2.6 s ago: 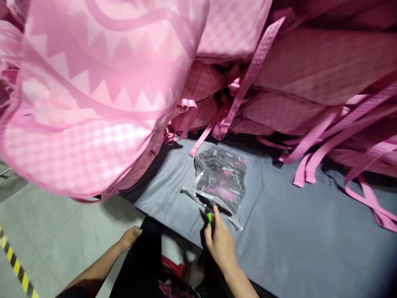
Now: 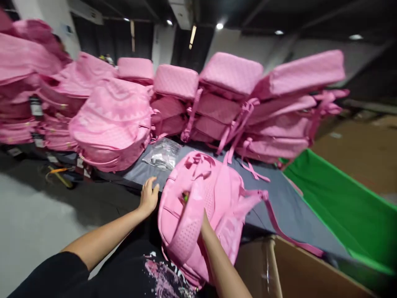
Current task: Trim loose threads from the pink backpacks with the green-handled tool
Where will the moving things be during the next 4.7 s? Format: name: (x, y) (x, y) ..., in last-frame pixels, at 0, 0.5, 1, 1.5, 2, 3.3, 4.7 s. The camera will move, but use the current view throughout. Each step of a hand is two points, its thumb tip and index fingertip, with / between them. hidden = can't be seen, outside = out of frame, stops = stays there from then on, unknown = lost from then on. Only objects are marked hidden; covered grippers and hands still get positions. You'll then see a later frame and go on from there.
green-handled thread trimmer: (221, 202) (239, 218) (249, 218) (233, 217) (231, 201) (233, 201) hidden
pink patterned backpack: (177, 150) (193, 201) (194, 193) (189, 196) (186, 189) (190, 183) (206, 178)
left hand: (170, 179)/(171, 178) (187, 220)/(192, 206) (233, 201)/(229, 193) (220, 180)/(215, 171) (213, 197)/(213, 193) (211, 196)/(211, 196) (219, 192)/(216, 186)

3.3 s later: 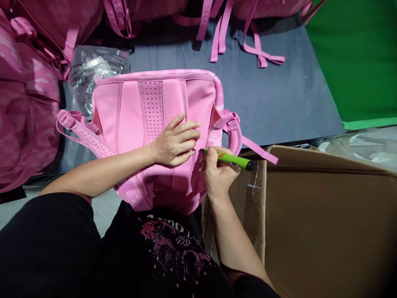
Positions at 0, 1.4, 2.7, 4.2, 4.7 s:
green-handled thread trimmer: (228, 158) hidden (195, 167) (190, 156) (182, 154)
pink patterned backpack: (158, 139) (166, 196) (170, 185) (172, 176) (176, 176)
left hand: (192, 153)/(192, 150) (203, 239)/(192, 210) (168, 135)/(181, 104) (159, 134)/(175, 101) (154, 132)/(170, 97)

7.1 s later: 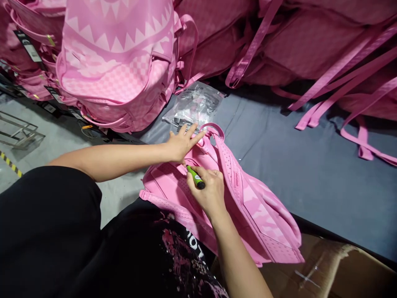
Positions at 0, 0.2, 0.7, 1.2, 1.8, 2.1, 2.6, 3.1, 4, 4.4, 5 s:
green-handled thread trimmer: (195, 177) (198, 174) (200, 169) (193, 162) (195, 164) (192, 161) (194, 162) (195, 161) (208, 124) (212, 111) (211, 121)
pink patterned backpack: (217, 203) (218, 202) (216, 191) (210, 185) (206, 184) (205, 182) (202, 185) (201, 186) (182, 166) stops
left hand: (181, 162)/(205, 132) (183, 154)/(206, 132) (179, 150)/(204, 128) (178, 147)/(204, 130) (181, 145)/(204, 130) (181, 145)/(204, 130) (180, 145)/(204, 130) (180, 146)/(203, 130) (165, 152)/(185, 130) (165, 147)/(186, 130) (165, 147)/(185, 131)
right hand: (189, 173)/(189, 170) (191, 170)/(190, 166) (192, 165)/(192, 160) (187, 160)/(186, 155) (187, 159)/(186, 155) (187, 159)/(185, 154) (186, 159)/(185, 154) (184, 158)/(185, 155) (190, 130)/(189, 124) (204, 114)/(201, 114) (190, 126)/(190, 123)

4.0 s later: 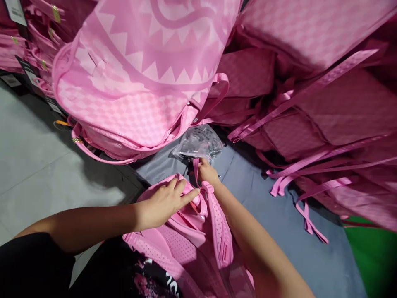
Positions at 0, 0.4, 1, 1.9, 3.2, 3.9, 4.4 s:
green-handled thread trimmer: (216, 182) (219, 166) (222, 185) (229, 236) (170, 208) (163, 218) (233, 256)
pink patterned backpack: (189, 240) (194, 240) (191, 240) (193, 265) (195, 270) (188, 262) (192, 269)
small black card: hidden (186, 161) (188, 162) (201, 215) hidden hidden hidden
left hand: (166, 204)/(198, 189) (169, 200)/(198, 189) (168, 200)/(196, 189) (168, 201)/(191, 180) (157, 216)/(166, 189) (157, 212)/(163, 186) (166, 213)/(164, 185)
right hand: (190, 173)/(189, 165) (211, 166)/(206, 163) (191, 170)/(190, 164) (214, 224)/(210, 217) (161, 210)/(170, 208) (162, 216)/(164, 210) (214, 246)/(206, 246)

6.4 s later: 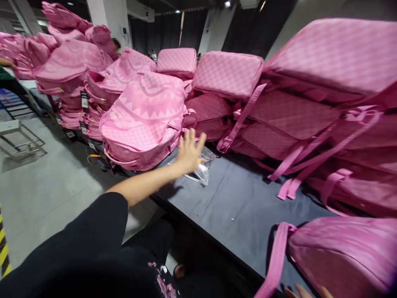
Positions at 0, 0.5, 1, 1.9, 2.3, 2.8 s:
green-handled thread trimmer: hidden hidden hidden (195, 235) (212, 260) (258, 259)
pink patterned backpack: (146, 116) (147, 96) (198, 209) (198, 208) (200, 205) (200, 204)
left hand: (204, 164)/(203, 139) (161, 113)/(157, 114) (152, 178)/(158, 179) (237, 207)/(236, 204) (242, 211)/(231, 195) (221, 222)/(225, 213)

